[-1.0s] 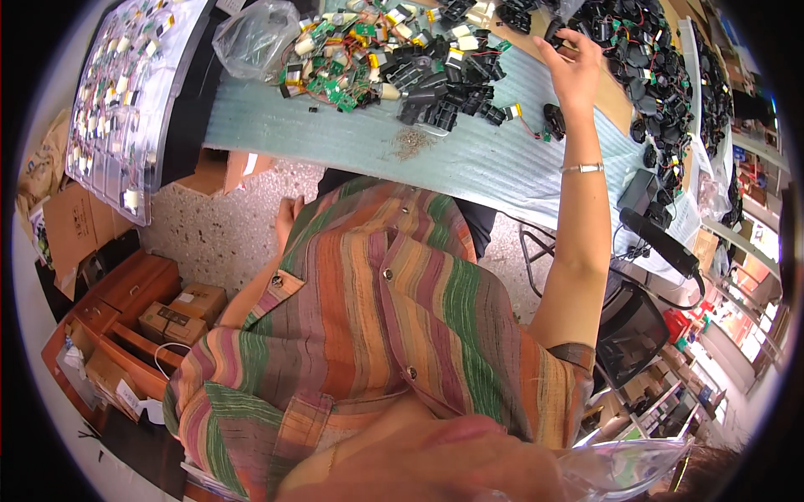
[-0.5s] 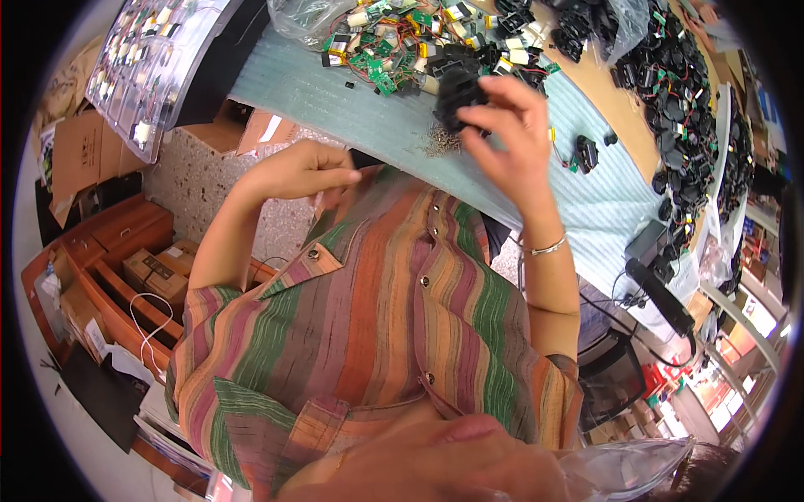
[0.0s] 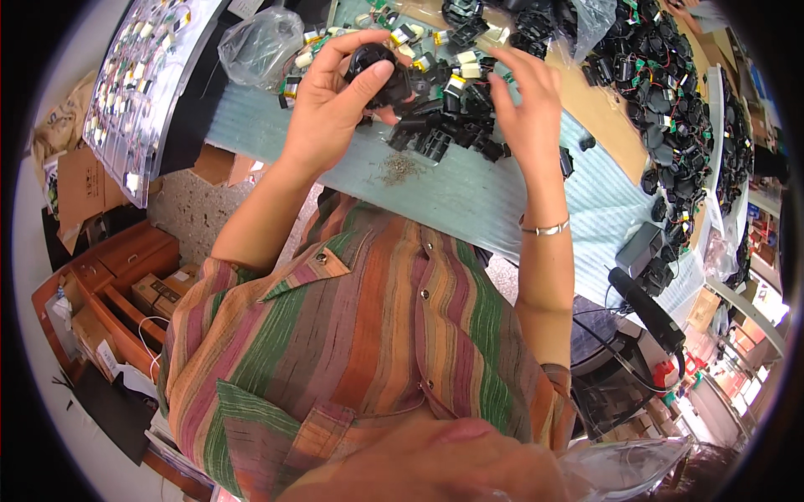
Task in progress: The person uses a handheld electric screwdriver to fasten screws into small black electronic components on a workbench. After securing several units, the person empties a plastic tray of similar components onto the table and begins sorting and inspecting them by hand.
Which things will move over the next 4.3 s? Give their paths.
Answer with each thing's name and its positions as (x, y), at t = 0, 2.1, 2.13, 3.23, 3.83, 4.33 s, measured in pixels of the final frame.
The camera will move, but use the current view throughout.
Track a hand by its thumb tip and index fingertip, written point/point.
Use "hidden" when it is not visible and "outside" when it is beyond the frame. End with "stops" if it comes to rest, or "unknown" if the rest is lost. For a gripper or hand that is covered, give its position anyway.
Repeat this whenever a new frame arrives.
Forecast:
round black plastic housing: (376, 73) (467, 79) (468, 80) (465, 49) (490, 89) (517, 89)
wired circuit board with cream-colored module: (470, 68) (479, 98) (481, 99) (476, 56) (495, 94) (520, 98)
small black plastic cover: hidden hidden hidden (489, 155) (537, 126) (514, 113)
left hand: (381, 66)/(387, 35) (472, 102)/(461, 54) (474, 103)/(465, 55) (467, 53)/(462, 23) (495, 104)/(502, 65) (504, 90)/(517, 58)
right hand: (495, 78)/(491, 57) (471, 107)/(499, 92) (472, 109)/(500, 93) (493, 168)/(494, 146) (542, 137)/(548, 115) (524, 124)/(546, 114)

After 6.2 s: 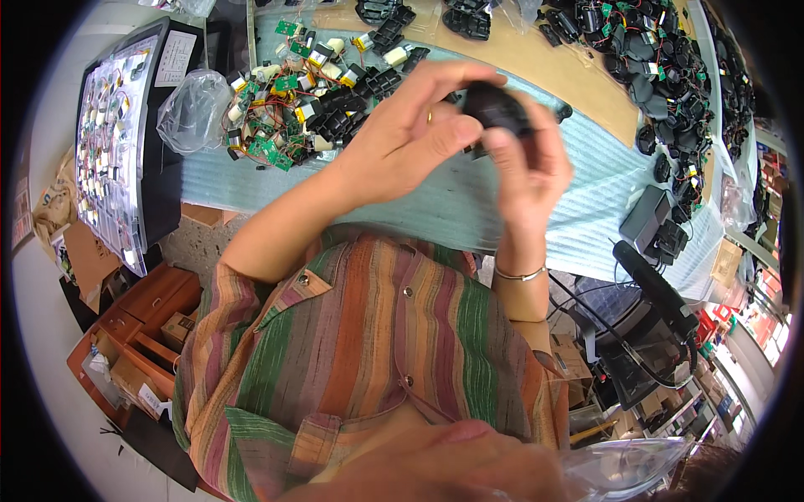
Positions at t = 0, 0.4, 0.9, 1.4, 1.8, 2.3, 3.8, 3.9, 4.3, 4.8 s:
round black plastic housing: (495, 110) (511, 95) hidden hidden hidden (510, 101) stops
round black plastic housing: (467, 23) (477, 20) (444, 74) (297, 49) (255, 49) (277, 64) (338, 99) (337, 95) (339, 99) (334, 60)
wired circuit board with cream-colored module: hidden hidden hidden hidden hidden hidden (391, 3) outside (362, 29) (432, 9)
left hand: (468, 118)/(482, 75) (467, 38)/(472, 19) (434, 95)/(446, 58) (265, 40)/(263, 9) (230, 48)/(215, 23) (268, 69)/(261, 37) (332, 84)/(349, 58) (333, 82)/(350, 56) (346, 95)/(370, 77) (319, 61)/(341, 26)
right hand: (487, 132)/(511, 95) (507, 102)/(521, 80) (474, 98)/(492, 53) (455, 112)/(452, 95) (375, 65)/(367, 51) (361, 42)/(348, 31) (397, 11)/outside (404, 7)/outside (365, 32)/(350, 11) (445, 5)/outside

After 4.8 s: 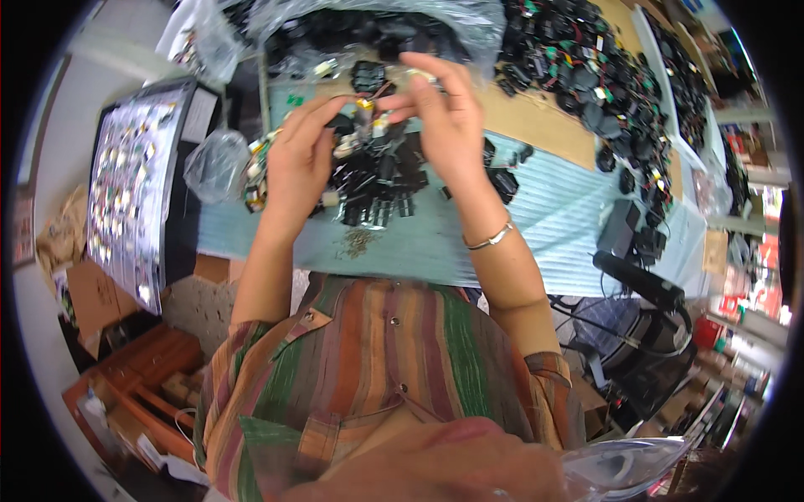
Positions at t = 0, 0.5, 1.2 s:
round black plastic housing: (337, 128) (348, 153) (382, 177)
wired circuit board with cream-colored module: (408, 83) (420, 84) (417, 103)
left hand: (325, 129)/(342, 99) (341, 150)/(366, 114) (381, 181)/(409, 151)
right hand: (417, 79)/(405, 60) (435, 77)/(422, 60) (428, 85)/(420, 70)

